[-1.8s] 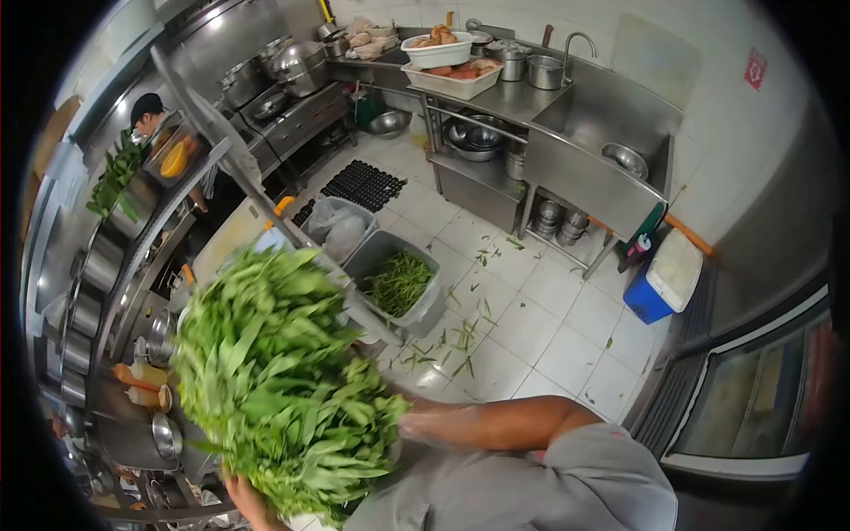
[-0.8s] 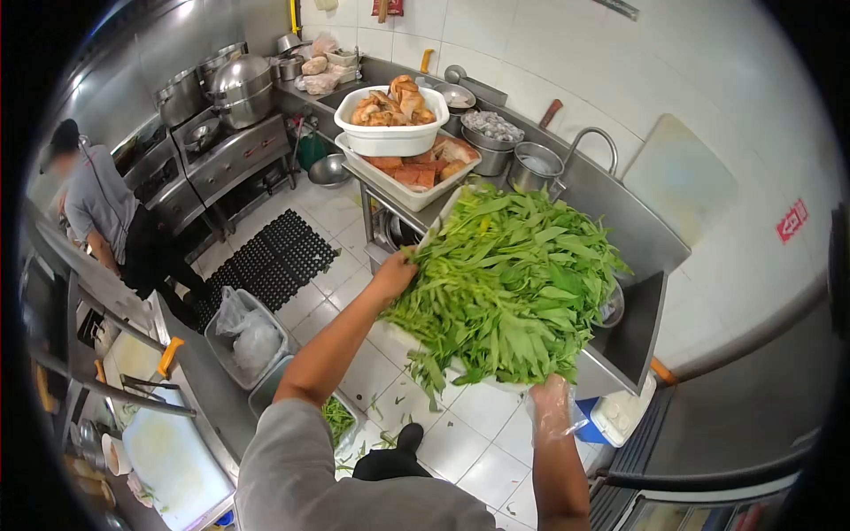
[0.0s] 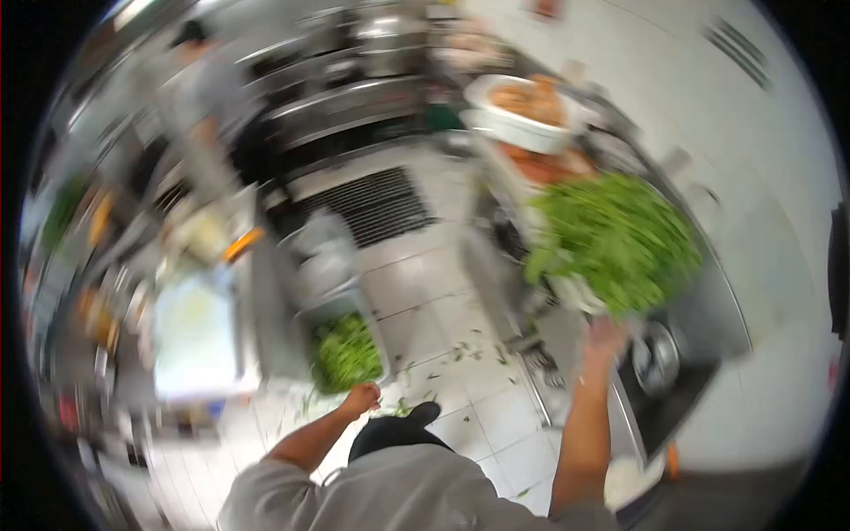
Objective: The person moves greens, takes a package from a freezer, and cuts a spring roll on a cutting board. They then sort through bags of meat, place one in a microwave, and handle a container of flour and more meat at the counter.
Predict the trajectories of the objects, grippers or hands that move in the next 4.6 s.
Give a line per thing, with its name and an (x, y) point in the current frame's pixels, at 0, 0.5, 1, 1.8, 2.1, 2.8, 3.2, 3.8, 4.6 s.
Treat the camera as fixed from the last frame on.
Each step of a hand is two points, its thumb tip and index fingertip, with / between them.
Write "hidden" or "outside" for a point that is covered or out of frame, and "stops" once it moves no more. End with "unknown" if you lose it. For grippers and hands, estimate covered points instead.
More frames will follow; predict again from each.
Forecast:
clear plastic glove: (602, 345) (466, 471) (346, 470) (160, 363) (169, 358) (270, 354) (197, 393) (161, 446) (182, 476)
left hand: (377, 389)/(378, 394) (334, 494)/(338, 493) (295, 525)/(297, 522) outside outside (197, 494)/(202, 494) (191, 467)/(197, 466) (160, 455)/(168, 452) (166, 458)/(173, 460)
right hand: (623, 324)/(608, 314) (444, 449)/(442, 453) (317, 455)/(318, 453) (149, 376)/(145, 344) (155, 360)/(160, 349) (249, 341)/(259, 333) (187, 387)/(182, 374) (149, 444)/(145, 427) (169, 488)/(163, 479)

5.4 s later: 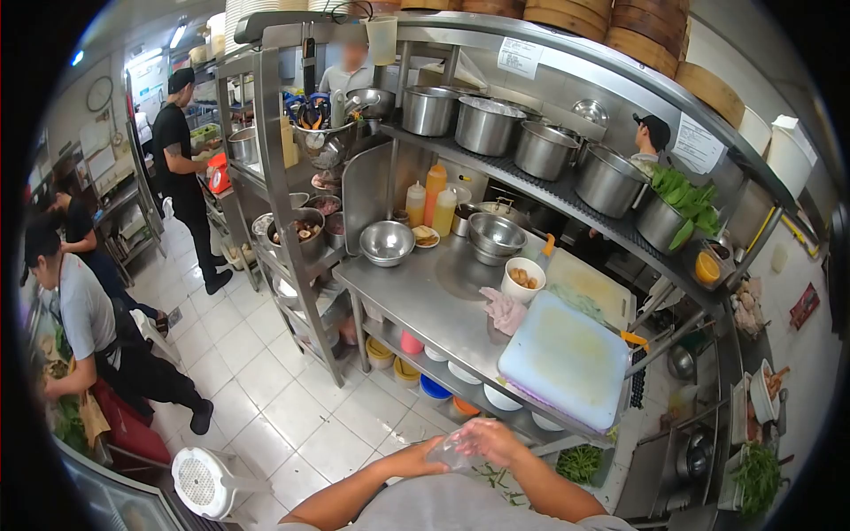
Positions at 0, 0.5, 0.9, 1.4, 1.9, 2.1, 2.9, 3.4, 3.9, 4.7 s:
clear plastic glove: (458, 449) (461, 423) (461, 412) (623, 334) (732, 248) (723, 243) (712, 258) stops
left hand: (444, 459)/(447, 439) (449, 420)/(453, 418) (459, 406)/(468, 404) (381, 430)/(387, 433) (392, 436)/(398, 438) (392, 441)/(398, 443) (404, 456)/(402, 456) (432, 467)/(431, 456) (463, 502)/(498, 477) outside/(569, 523)
right hand: (470, 424)/(462, 432) (463, 432)/(463, 406) (464, 423)/(474, 396) (640, 338)/(646, 329) (745, 256)/(747, 247) (718, 246)/(722, 249) (695, 278)/(695, 273) (496, 525)/(495, 525) outside outside

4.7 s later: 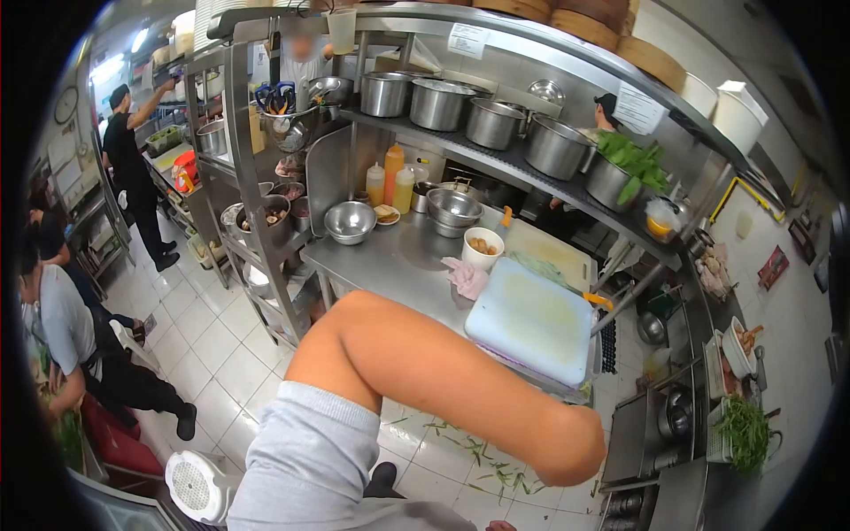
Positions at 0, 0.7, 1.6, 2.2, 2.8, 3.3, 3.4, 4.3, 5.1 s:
right hand: (490, 525)/(489, 524) outside outside outside unknown

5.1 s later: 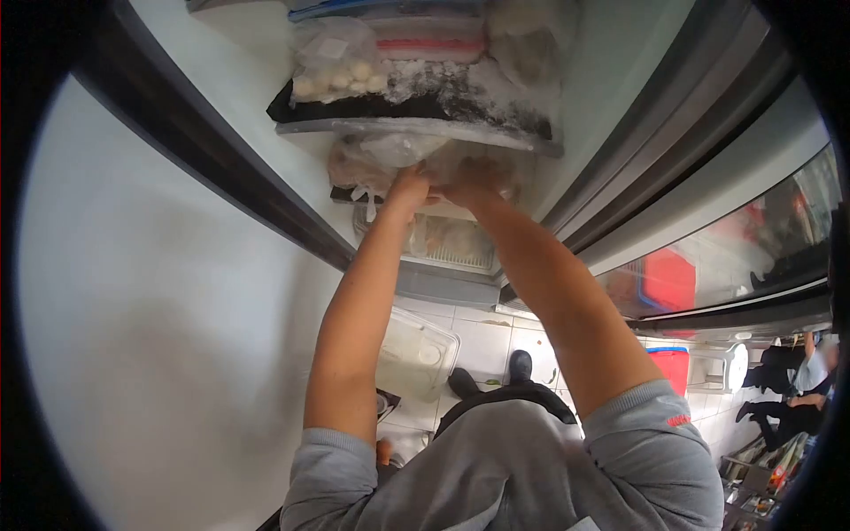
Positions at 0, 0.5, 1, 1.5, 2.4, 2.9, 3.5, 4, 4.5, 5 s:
translucent plastic container: (396, 149) (396, 149) (396, 149) (396, 149) (396, 149) (381, 146) (378, 150) (379, 152) (418, 153) (418, 153)
thin plastic bag of frozen packages: (458, 183) (457, 178) (456, 185) (460, 190) (442, 179) (429, 176) (430, 176) (416, 181) (434, 191) (459, 213)
wrapped package of white rolls: hidden hidden hidden hidden hidden hidden hidden hidden (485, 188) (508, 319)
left hand: (432, 166)/(430, 157) (436, 159)/(429, 154) (446, 158)/(440, 153) (457, 151)/(442, 166) (407, 171)/(414, 172) (367, 134)/(410, 157) (339, 150)/(405, 158) (320, 159)/(395, 163) (386, 153)/(412, 174) (437, 229)/(429, 214)
right hand: (447, 188)/(470, 168) (454, 174)/(477, 165) (436, 175)/(461, 165) (451, 169)/(451, 164) (452, 195)/(454, 170) (462, 188)/(449, 174) (446, 168)/(453, 151) (444, 174)/(453, 156) (497, 223)/(502, 191) (524, 354)/(509, 339)

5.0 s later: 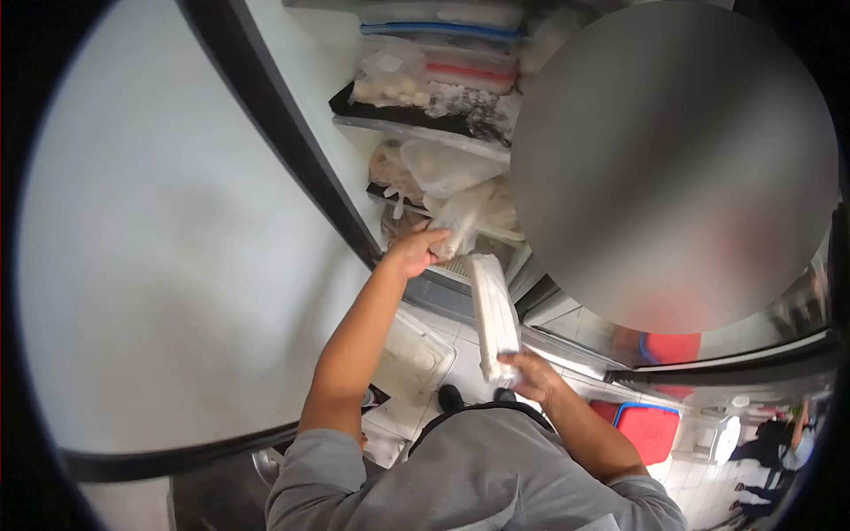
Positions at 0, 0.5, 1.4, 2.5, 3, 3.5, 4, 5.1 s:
thin plastic bag of frozen packages: (467, 216) (506, 215) hidden hidden hidden hidden hidden hidden
wrapped package of white rolls: (494, 319) (499, 344) outside hidden hidden hidden hidden hidden
left hand: (447, 227)/(445, 216) (507, 392)/(480, 376) outside unknown
right hand: (501, 351)/(492, 339) (521, 359)/(499, 352) outside unknown

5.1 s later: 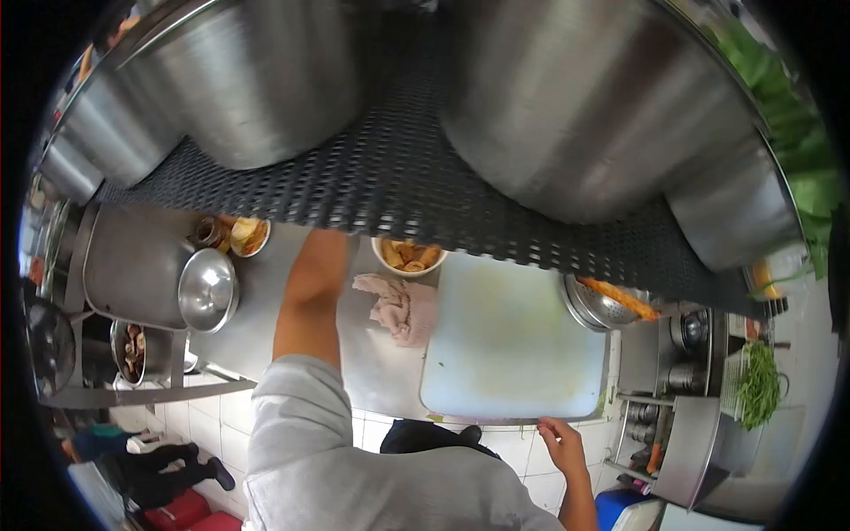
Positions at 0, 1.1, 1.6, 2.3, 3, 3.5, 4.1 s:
fried spring roll: (618, 296) (626, 280) (505, 360) (514, 359) (514, 359) (514, 359) (531, 363)
long knife with orange handle: (446, 174) (446, 174) (446, 174) (438, 163) (473, 162) (545, 238) (572, 407)
left hand: (347, 188)/(343, 178) (479, 371)/(467, 366) (404, 345)/(394, 336) (351, 351)/(339, 334) (353, 348)/(344, 335) (360, 353)/(355, 341) (505, 386)/(515, 374)
right hand: (543, 425)/(544, 416) (633, 292)/(636, 277) (524, 365)/(527, 347) (453, 145)/(437, 138) (483, 129)/(476, 123) (588, 272)/(599, 246) (581, 458)/(591, 444)

